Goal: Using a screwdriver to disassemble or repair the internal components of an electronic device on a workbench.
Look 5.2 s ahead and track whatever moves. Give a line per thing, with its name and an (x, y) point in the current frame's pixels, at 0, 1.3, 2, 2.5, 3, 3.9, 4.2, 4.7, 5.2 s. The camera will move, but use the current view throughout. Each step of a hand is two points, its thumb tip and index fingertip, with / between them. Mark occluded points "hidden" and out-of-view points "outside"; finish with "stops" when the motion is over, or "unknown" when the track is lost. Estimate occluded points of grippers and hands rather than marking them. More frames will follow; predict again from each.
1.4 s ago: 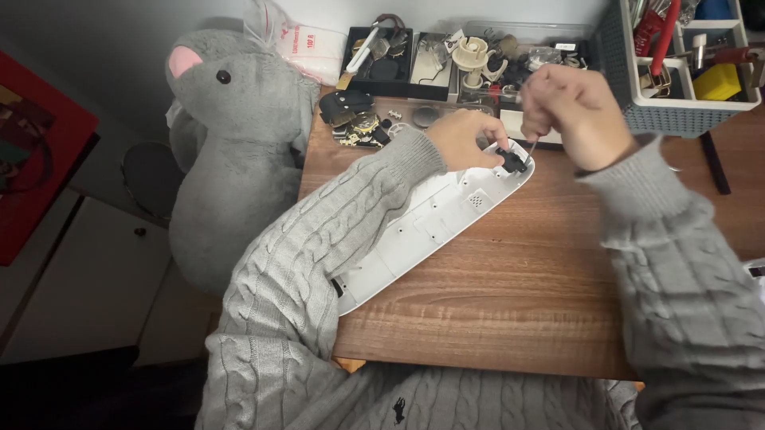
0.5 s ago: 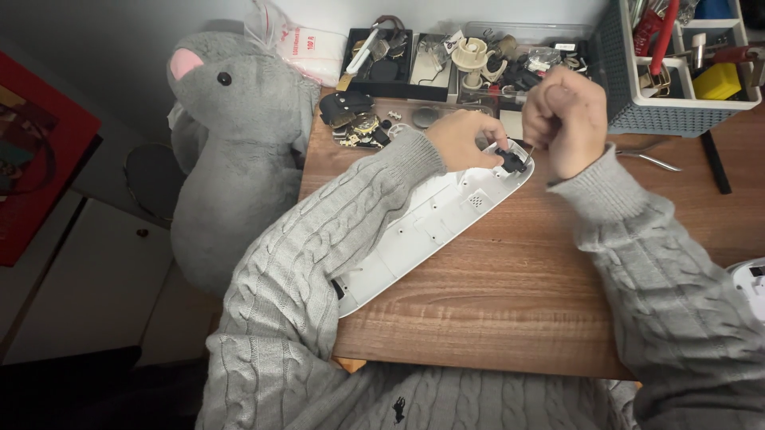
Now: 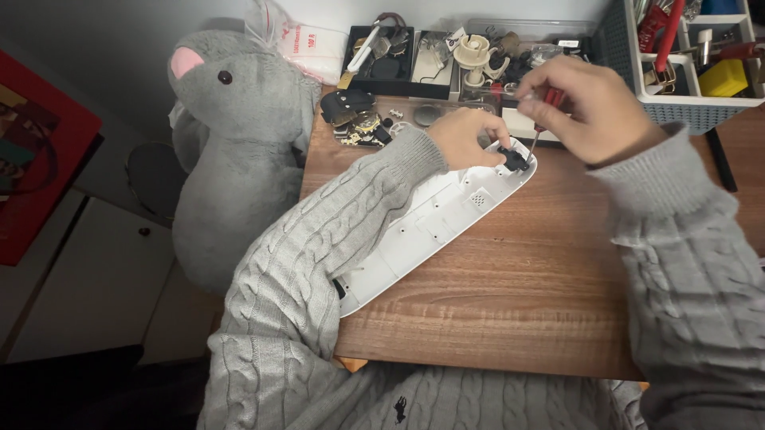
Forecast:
red-handled screwdriver: (545, 117) (550, 113) (545, 114) (542, 113) (560, 77) (534, 131) stops
left hand: (505, 161)/(508, 152) (506, 161)/(507, 151) (503, 151)/(509, 152) (504, 148)/(508, 153) stops
right hand: (524, 105)/(520, 97) (553, 116)/(517, 92) (528, 122)/(507, 86) (535, 121)/(517, 65) (574, 84)/(538, 45) (511, 123)/(510, 121) stops

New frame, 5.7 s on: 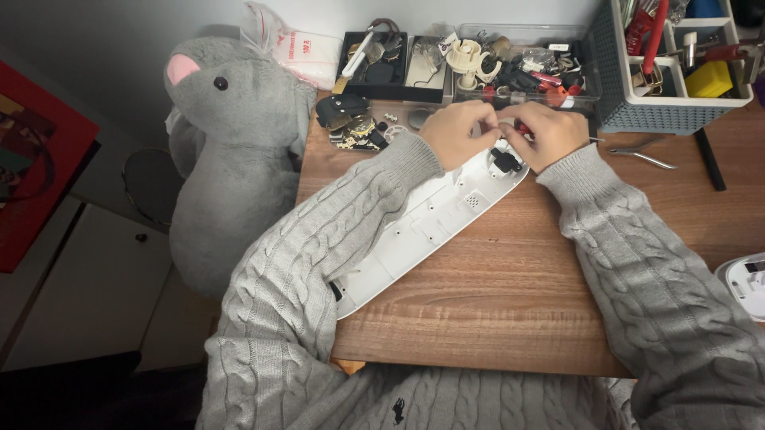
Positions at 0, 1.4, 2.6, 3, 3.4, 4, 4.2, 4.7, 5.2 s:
long white plastic device shell: (422, 229) (421, 230) (409, 215) (410, 218) (416, 217) (420, 221) (421, 218) (422, 223) (417, 218)
left hand: (499, 132)/(498, 135) (471, 171)/(487, 150) (504, 184)/(504, 180) (509, 187)/(501, 182) (509, 186)/(501, 180) (513, 185)/(509, 172) stops
right hand: (504, 127)/(500, 116) (508, 122)/(506, 118) (493, 140)/(501, 128) (498, 136)/(498, 126) stops

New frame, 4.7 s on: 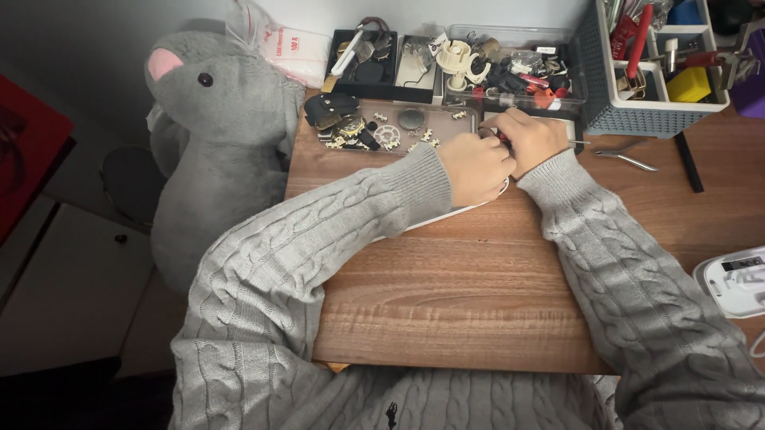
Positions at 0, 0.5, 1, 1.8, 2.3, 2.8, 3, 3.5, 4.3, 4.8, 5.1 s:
red-handled screwdriver: (516, 139) (521, 138) (520, 139) (522, 138) (522, 139) (523, 139) (521, 138) (522, 138) (522, 138) (518, 138) (496, 136)
right hand: (486, 132)/(487, 127) (486, 134)/(489, 127) (487, 136)/(491, 125) (489, 136)/(490, 126) (490, 133)/(487, 124) (486, 130)/(487, 126) (486, 129)/(488, 126) (485, 131)/(486, 127) (489, 134)/(486, 126) (481, 130)/(486, 125) (473, 133)/(470, 124)

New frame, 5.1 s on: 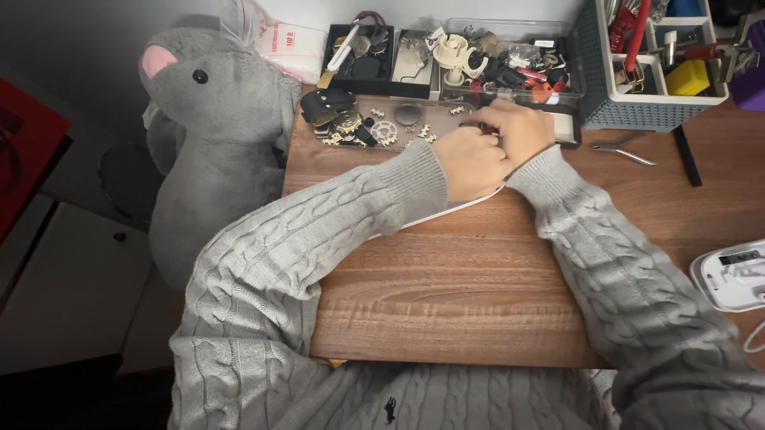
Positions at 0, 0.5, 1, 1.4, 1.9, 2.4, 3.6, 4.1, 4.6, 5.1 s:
right hand: (471, 129)/(468, 120) (477, 129)/(475, 127) (477, 129)/(473, 125) (478, 128)/(476, 127) stops

